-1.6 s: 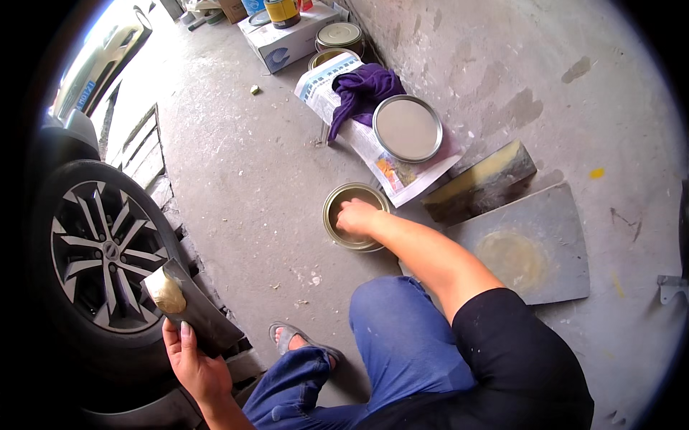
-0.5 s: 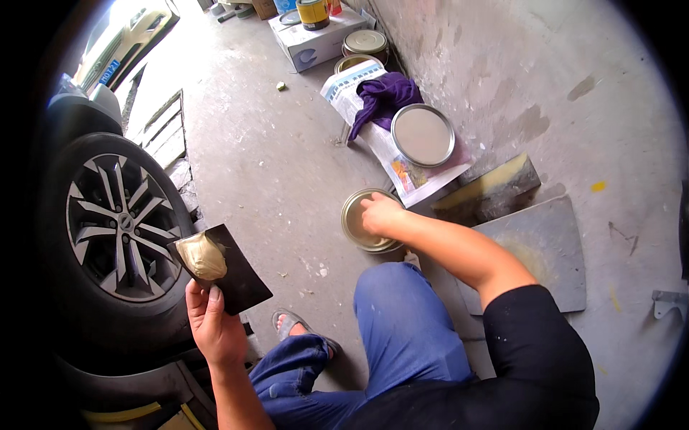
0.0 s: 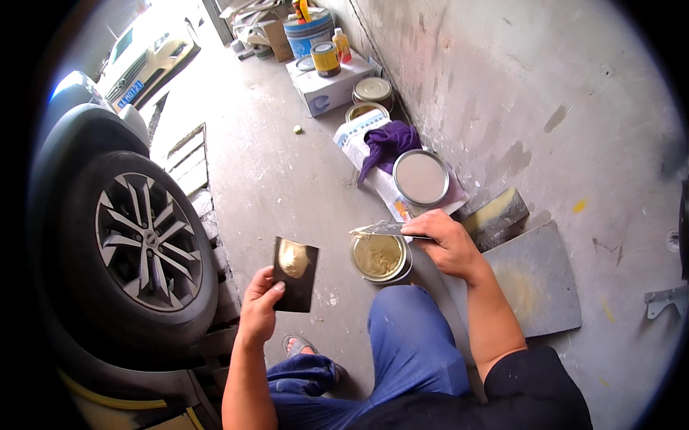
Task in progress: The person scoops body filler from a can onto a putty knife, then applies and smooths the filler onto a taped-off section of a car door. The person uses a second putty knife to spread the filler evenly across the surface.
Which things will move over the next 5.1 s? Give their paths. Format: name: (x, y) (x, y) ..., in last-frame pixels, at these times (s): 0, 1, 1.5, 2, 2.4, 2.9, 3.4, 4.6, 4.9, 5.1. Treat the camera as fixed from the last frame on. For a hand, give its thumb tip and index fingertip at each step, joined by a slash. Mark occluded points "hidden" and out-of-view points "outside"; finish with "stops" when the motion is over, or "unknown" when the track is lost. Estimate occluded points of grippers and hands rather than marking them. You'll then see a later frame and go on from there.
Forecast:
dark metal putty knife loaded with filler: (294, 275) (320, 283) (293, 255) (301, 261) (306, 283) (312, 276) (323, 279) (258, 286) (260, 290) (269, 288)
bare rectangular metal putty knife: (390, 230) (344, 237) (350, 267) (338, 226) (331, 248) (347, 238) (360, 227) (273, 270) (275, 274) (282, 268)
left hand: (281, 285)/(283, 267) (298, 289)/(303, 265) (293, 288)/(283, 257) (285, 275)/(287, 249) (281, 289)/(286, 258) (293, 280)/(300, 257) (302, 286)/(311, 256) (245, 296)/(241, 269) (247, 301)/(243, 276) (258, 295)/(256, 272)
right hand: (421, 242)/(406, 231) (377, 255)/(351, 255) (365, 271)/(357, 240) (369, 246)/(354, 225) (369, 255)/(334, 250) (383, 264)/(349, 229) (378, 246)/(362, 211) (422, 291)/(428, 286) (412, 297)/(419, 289) (427, 285)/(432, 278)

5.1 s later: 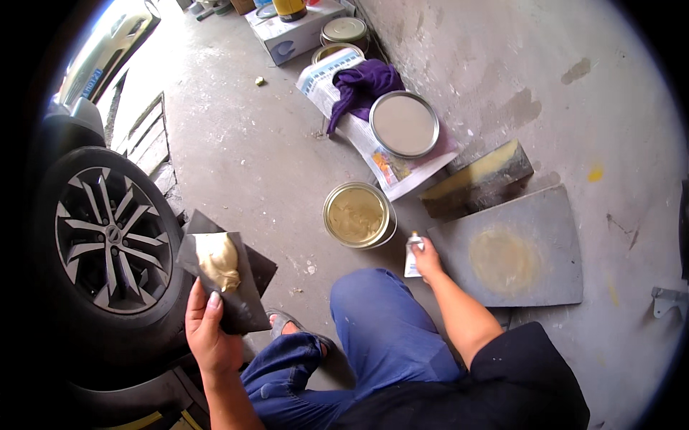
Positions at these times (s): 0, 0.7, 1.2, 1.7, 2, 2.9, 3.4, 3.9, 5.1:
dark metal putty knife loaded with filler: (226, 283) (266, 249) (267, 243) (276, 242) (282, 242) (284, 245) (286, 244) (292, 251) (221, 275)
bare rectangular metal putty knife: (237, 256) (240, 219) (238, 214) (245, 211) (249, 212) (254, 213) (259, 212) (266, 208) (236, 252)
white tube of yellow hardener: (413, 257) (340, 243) (316, 270) (313, 271) (312, 274) (307, 286) (311, 281) (334, 274) (412, 249)
left hand: (214, 295)/(209, 265) (253, 259)/(252, 231) (255, 257)/(250, 230) (263, 255)/(258, 227) (264, 257)/(260, 229) (269, 258)/(264, 231) (272, 259)/(270, 230) (268, 262)/(273, 231) (212, 288)/(207, 256)
right hand: (414, 245)/(419, 236) (343, 234)/(337, 207) (309, 250)/(305, 223) (311, 238)/(292, 217) (311, 232)/(294, 220) (304, 240)/(298, 241) (308, 231)/(303, 233) (337, 222)/(320, 208) (413, 208)/(416, 205)

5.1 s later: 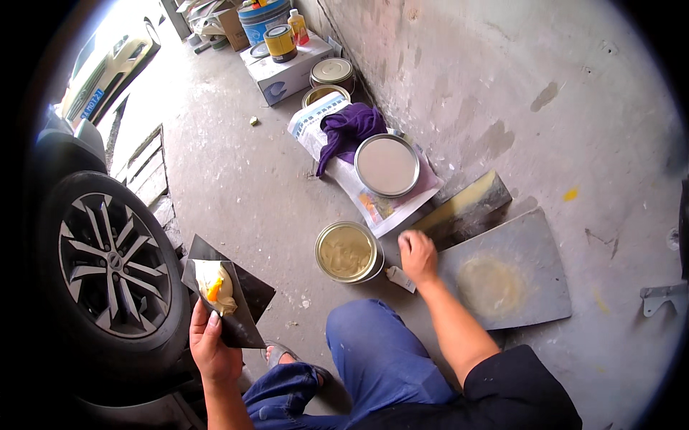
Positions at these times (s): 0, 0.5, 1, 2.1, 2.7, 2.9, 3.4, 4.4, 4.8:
dark metal putty knife loaded with filler: (223, 304) (216, 307) (214, 308) (211, 326) (214, 397) (198, 401) outside hidden hidden
bare rectangular metal putty knife: (237, 284) (230, 284) (229, 284) (219, 300) (209, 356) (205, 340) outside hidden hidden
round metal can lid: (386, 164) (382, 164) (355, 244) (345, 250) (346, 256) stops
left hand: (215, 315)/(210, 287) (207, 321)/(200, 290) (205, 325)/(196, 293) (204, 341)/(192, 313) (212, 408)/(195, 386) (200, 414)/(181, 395) outside unknown
right hand: (400, 243)/(403, 239) (376, 197)/(380, 189) (387, 251)/(387, 253) (334, 281)/(340, 276) (226, 356)/(219, 344) (223, 354)/(214, 331) outside/(120, 423) unknown

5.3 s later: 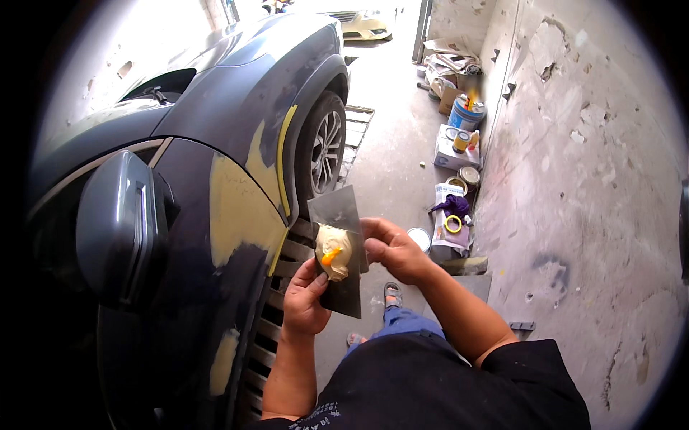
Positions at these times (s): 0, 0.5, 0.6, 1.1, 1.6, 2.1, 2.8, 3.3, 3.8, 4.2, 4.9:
dark metal putty knife loaded with filler: (338, 271) (322, 248) (334, 249) (318, 244) (340, 254) (318, 255) (319, 280) (297, 251) (322, 268) (333, 285) (339, 299)
bare rectangular metal putty knife: (338, 218) (399, 288) (394, 295) (376, 272) (375, 216) (366, 206) (326, 243) (376, 256) (348, 245) (343, 241) (393, 292)
left hand: (322, 273)/(326, 250) (313, 262)/(301, 235) (322, 260)/(313, 231) (298, 259)/(313, 231) (315, 258)/(345, 244) (286, 261)/(321, 237) (277, 273)/(325, 251) (266, 264)/(298, 228) (292, 268)/(325, 253) (294, 280)/(335, 262) (303, 286)/(348, 279)
right hand: (364, 242)/(354, 231) (406, 279)/(384, 263) (397, 281)/(373, 268) (389, 266)/(381, 245) (387, 224)/(371, 198) (372, 226)/(346, 211) (370, 254)/(335, 257) (388, 259)/(374, 233) (397, 247)/(369, 240) (385, 253)/(365, 253) (387, 276)/(363, 270)

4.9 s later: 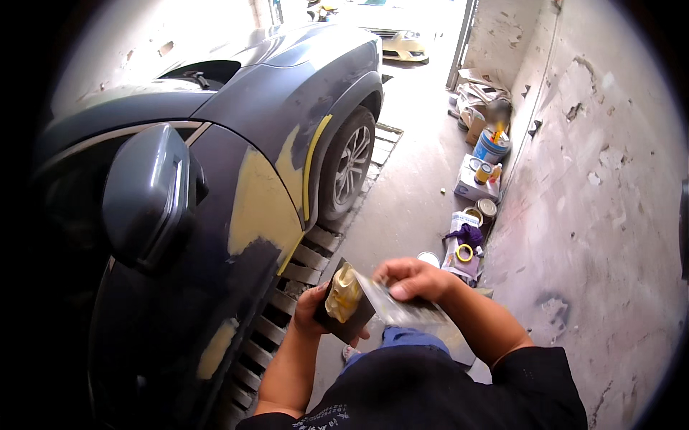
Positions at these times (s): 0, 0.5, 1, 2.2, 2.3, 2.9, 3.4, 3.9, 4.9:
dark metal putty knife loaded with filler: (347, 301) (348, 290) (343, 280) (332, 268) (323, 261) (325, 289) (320, 266) (320, 288) (327, 280)
bare rectangular metal putty knife: (398, 302) (367, 268) (388, 243) (377, 227) (331, 248) (333, 251) (360, 270) (336, 259) (369, 249)
left hand: (315, 284)/(358, 284) (320, 275)/(358, 274) (315, 269)/(351, 259) (299, 269)/(338, 255) (296, 263)/(326, 245) (288, 275)/(334, 261) (292, 264)/(317, 241) (287, 276)/(331, 264) (295, 276)/(332, 262)
right hand: (395, 286)/(373, 278) (402, 282)/(380, 274) (418, 253)/(398, 242) (382, 246)/(358, 234) (365, 267)/(343, 253) (373, 267)/(340, 264) (371, 268)/(363, 246) (379, 272)/(351, 270) (384, 264)/(365, 244)

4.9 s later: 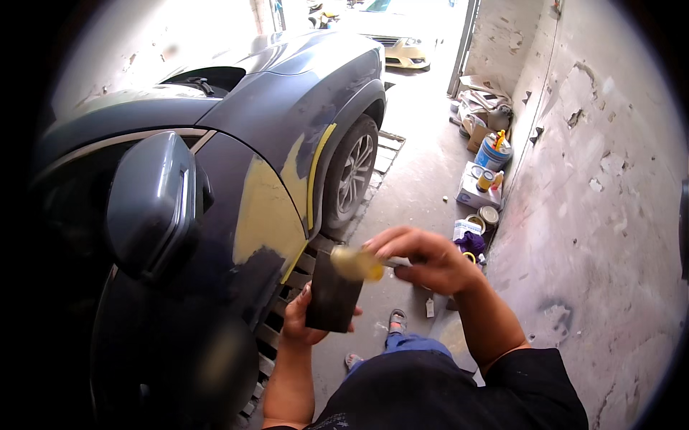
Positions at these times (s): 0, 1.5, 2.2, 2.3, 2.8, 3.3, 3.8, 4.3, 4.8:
dark metal putty knife loaded with filler: (335, 291) (317, 264) (324, 300) (318, 276) (298, 273) (303, 278) (325, 271) (310, 289) (302, 275)
bare rectangular metal putty knife: (379, 261) (369, 301) (346, 271) (358, 237) (321, 271) (371, 240) (368, 258) (350, 259) (375, 264)
left hand: (303, 287)/(339, 273) (289, 280)/(317, 246) (287, 289)/(326, 271) (285, 278)/(320, 256) (275, 277)/(298, 257) (267, 278)/(305, 253) (316, 283)/(325, 258) (272, 282)/(312, 265) (271, 275)/(299, 258)
right hand: (393, 276)/(375, 257) (381, 288)/(370, 268) (364, 274)/(338, 267) (370, 251)/(348, 238) (354, 282)/(326, 269) (386, 258)/(371, 236) (373, 248)/(360, 225) (366, 267)/(346, 251) (382, 262)/(373, 238)

